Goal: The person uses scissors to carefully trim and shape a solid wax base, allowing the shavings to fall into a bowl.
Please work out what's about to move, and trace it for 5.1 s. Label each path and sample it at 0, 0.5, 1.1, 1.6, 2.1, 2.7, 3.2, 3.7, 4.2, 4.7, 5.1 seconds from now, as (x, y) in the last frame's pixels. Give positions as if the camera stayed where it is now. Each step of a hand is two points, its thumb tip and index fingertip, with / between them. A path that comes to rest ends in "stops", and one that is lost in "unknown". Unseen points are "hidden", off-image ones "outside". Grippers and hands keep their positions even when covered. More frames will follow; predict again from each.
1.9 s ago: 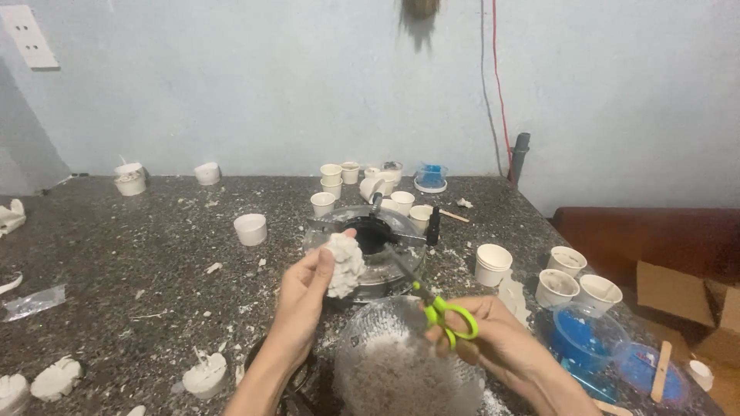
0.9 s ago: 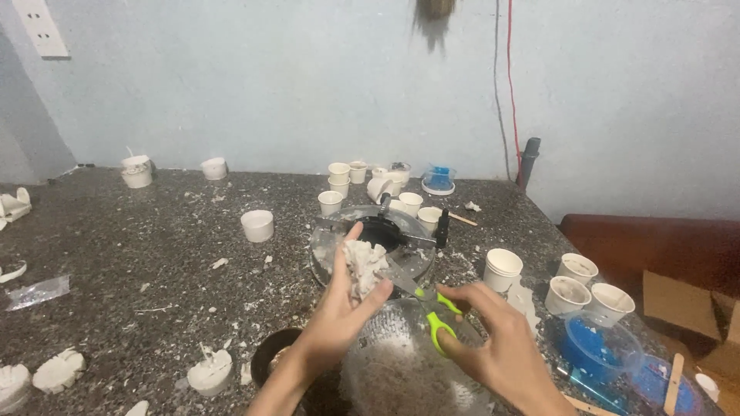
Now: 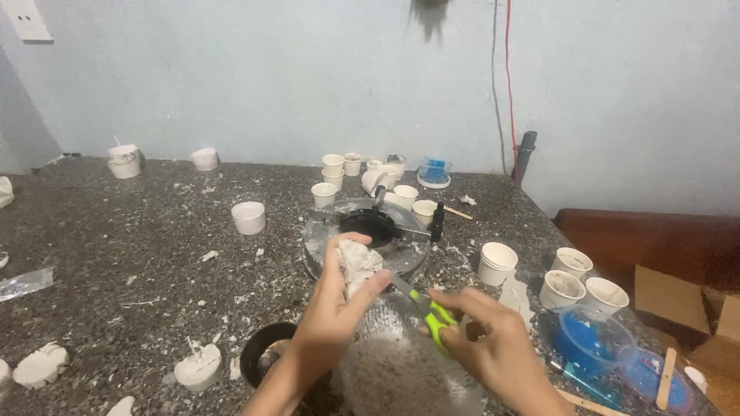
lumpy white wax piece: (358, 266) (355, 265) (359, 265) (366, 271) (358, 271) (360, 273) (370, 276) (371, 279) (358, 275) (351, 270) (359, 270)
green-handled scissors: (425, 306) (421, 321) (424, 312) (419, 319) (421, 328) (428, 326) (428, 325) (426, 331) (416, 331) (431, 320) (430, 310)
left hand: (386, 277)/(376, 247) (390, 280)/(369, 237) (397, 281)/(366, 234) (400, 289)/(377, 254) (395, 287)/(375, 256) (403, 295)/(375, 251) (415, 302)/(379, 248) (410, 304)/(383, 267) (390, 287)/(373, 262) (390, 286)/(367, 250) (399, 293)/(368, 241)
right hand: (442, 335)/(426, 299) (417, 346)/(416, 334) (435, 349)/(427, 312) (427, 348)/(423, 317) (412, 363)/(415, 319) (415, 356)/(420, 335) (423, 362)/(425, 326) (419, 368)/(419, 333) (402, 371)/(412, 339) (425, 331)/(419, 338) (419, 349)/(418, 302)

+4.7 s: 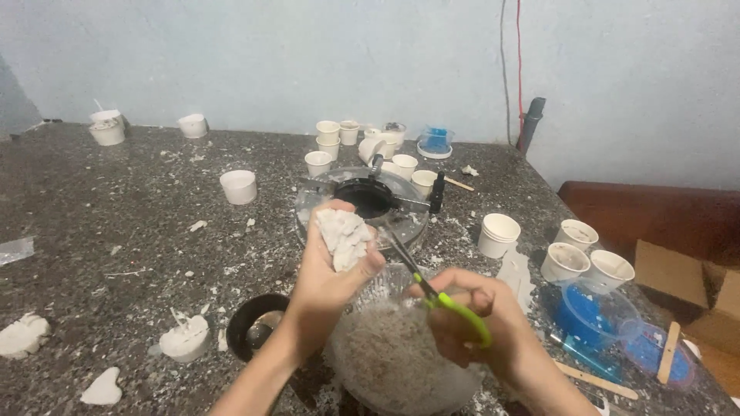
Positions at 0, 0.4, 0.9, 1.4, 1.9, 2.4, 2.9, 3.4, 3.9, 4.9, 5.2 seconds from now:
lumpy white wax piece: (343, 238) (352, 238) (344, 233) (347, 235) (348, 238) (349, 237) (345, 237) (361, 247) (353, 245) stops
green-handled scissors: (428, 291) (428, 280) (412, 283) (416, 282) (417, 285) (418, 289) (417, 296) (420, 296) (416, 300) (423, 297) (424, 296)
left hand: (385, 254)/(360, 217) (395, 262)/(362, 207) (387, 251)/(356, 202) (392, 253)/(356, 201) (398, 268)/(348, 206) (397, 262)/(334, 201) (386, 249)/(365, 223) (410, 271)/(378, 231) (400, 266)/(370, 241) (401, 269)/(372, 228) (401, 269)/(370, 216)
right hand: (422, 302)/(415, 309) (415, 320)/(415, 273) (419, 321)/(414, 274) (424, 323)/(421, 275) (425, 321)/(420, 272) (430, 320)/(418, 271) (413, 326)/(412, 305) (417, 327)/(420, 297) (416, 328)/(411, 298) (411, 329)/(418, 309) (413, 330)/(418, 306)

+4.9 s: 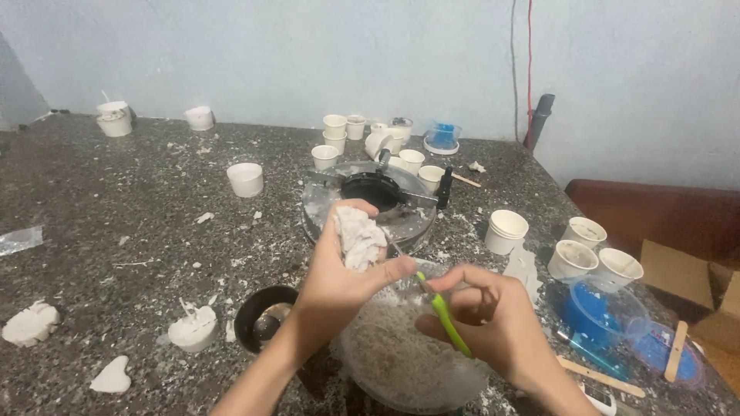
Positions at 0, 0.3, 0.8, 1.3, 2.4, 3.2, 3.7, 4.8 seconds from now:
right hand: (418, 326)/(426, 305) (421, 326)/(426, 302) (424, 330)/(423, 290) (416, 334)/(416, 303) (415, 339)/(416, 290) (409, 343)/(415, 297) stops

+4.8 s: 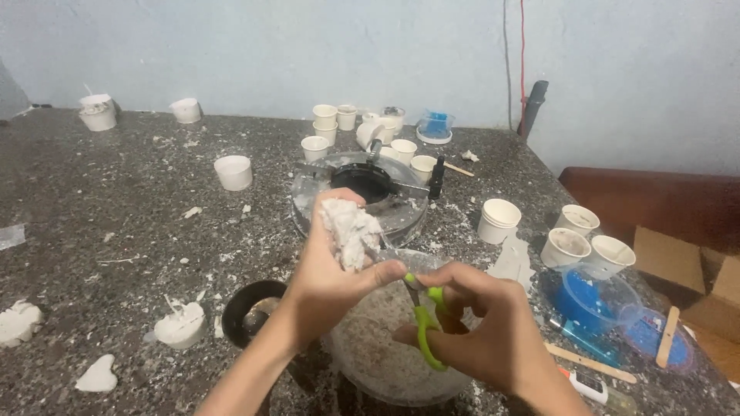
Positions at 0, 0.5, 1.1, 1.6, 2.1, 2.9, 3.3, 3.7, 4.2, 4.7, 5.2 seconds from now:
lumpy white wax piece: (351, 232) (361, 242) (352, 241) (355, 235) (363, 244) (352, 235) (367, 243) (370, 251) (369, 249) (356, 242) (377, 242)
green-handled scissors: (419, 294) (422, 299) (420, 290) (421, 299) (423, 297) (427, 293) (430, 299) (431, 300) (447, 280) (442, 266) (438, 278)
left hand: (405, 267)/(368, 214) (407, 270)/(378, 232) (400, 259)/(373, 236) (410, 281)/(373, 216) (406, 272)/(381, 235) (408, 268)/(371, 221) (414, 280)/(385, 213) (414, 277)/(390, 251) (418, 279)/(393, 254) (370, 225)/(338, 197) (376, 230)/(384, 206)
right hand: (402, 337)/(408, 290) (411, 342)/(410, 292) (403, 331)/(412, 282) (404, 336)/(410, 308) (412, 342)/(411, 295) (411, 338)/(423, 296) (411, 342)/(432, 311) (414, 345)/(428, 310) (427, 314)/(435, 272) (427, 296)/(434, 265) (425, 311)/(422, 264)

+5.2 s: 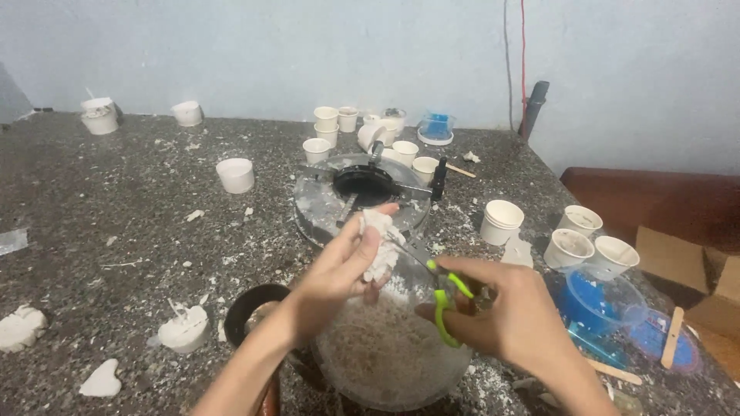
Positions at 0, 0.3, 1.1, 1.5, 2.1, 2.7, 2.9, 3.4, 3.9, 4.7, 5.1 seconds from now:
lumpy white wax piece: (380, 244) (380, 242) (372, 239) (360, 233) (367, 234) (370, 238) (372, 239) (375, 240) (359, 236) (372, 243) (377, 246)
green-handled scissors: (442, 280) (433, 293) (435, 295) (434, 300) (436, 285) (430, 282) (431, 283) (438, 284) (429, 280) (433, 298) (433, 301)
left hand: (380, 232)/(387, 208) (414, 273)/(399, 217) (415, 273)/(390, 231) (414, 270)/(387, 220) (416, 260)/(337, 195) (405, 253)/(387, 219) (407, 259)/(388, 218) (395, 254)/(395, 230) (394, 247)/(381, 238) (409, 270)/(387, 217) (410, 272)/(391, 223)
right hand: (429, 313)/(425, 266) (424, 326)/(410, 279) (428, 324)/(418, 274) (420, 337)/(406, 283) (450, 324)/(433, 275) (438, 333)/(421, 273) (436, 334)/(426, 271) (450, 324)/(430, 266) (436, 320)/(426, 257) (430, 337)/(418, 294) (430, 341)/(418, 294)

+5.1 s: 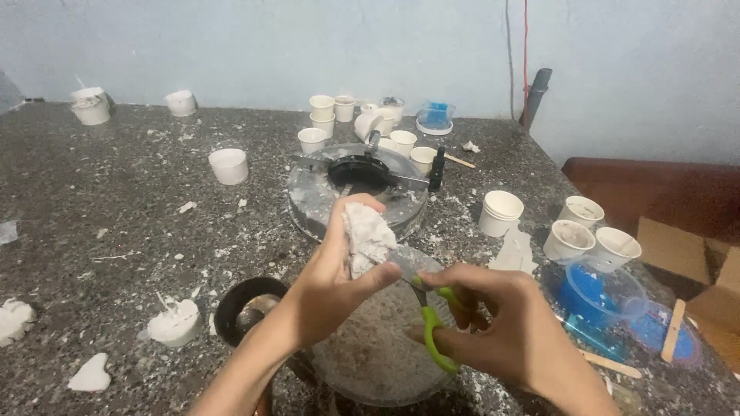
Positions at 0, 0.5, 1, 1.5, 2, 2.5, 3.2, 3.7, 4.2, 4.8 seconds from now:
lumpy white wax piece: (369, 238) (364, 238) (359, 235) (353, 229) (363, 235) (367, 237) (353, 229) (366, 237) (365, 240) (354, 236)
left hand: (403, 265)/(384, 215) (399, 258)/(385, 233) (401, 250)/(377, 240) (399, 259)/(373, 213) (399, 272)/(377, 210) (398, 257)/(385, 223) (403, 257)/(375, 222) (407, 277)/(381, 212) (407, 271)/(390, 237) (397, 253)/(374, 231)
right hand: (425, 336)/(412, 287) (427, 330)/(417, 278) (425, 321)/(422, 263) (409, 333)/(410, 287) (413, 346)/(407, 294) (414, 339)/(410, 293) (410, 328)/(421, 275) (409, 344)/(410, 301) (409, 338)/(416, 298) (402, 327)/(413, 274)

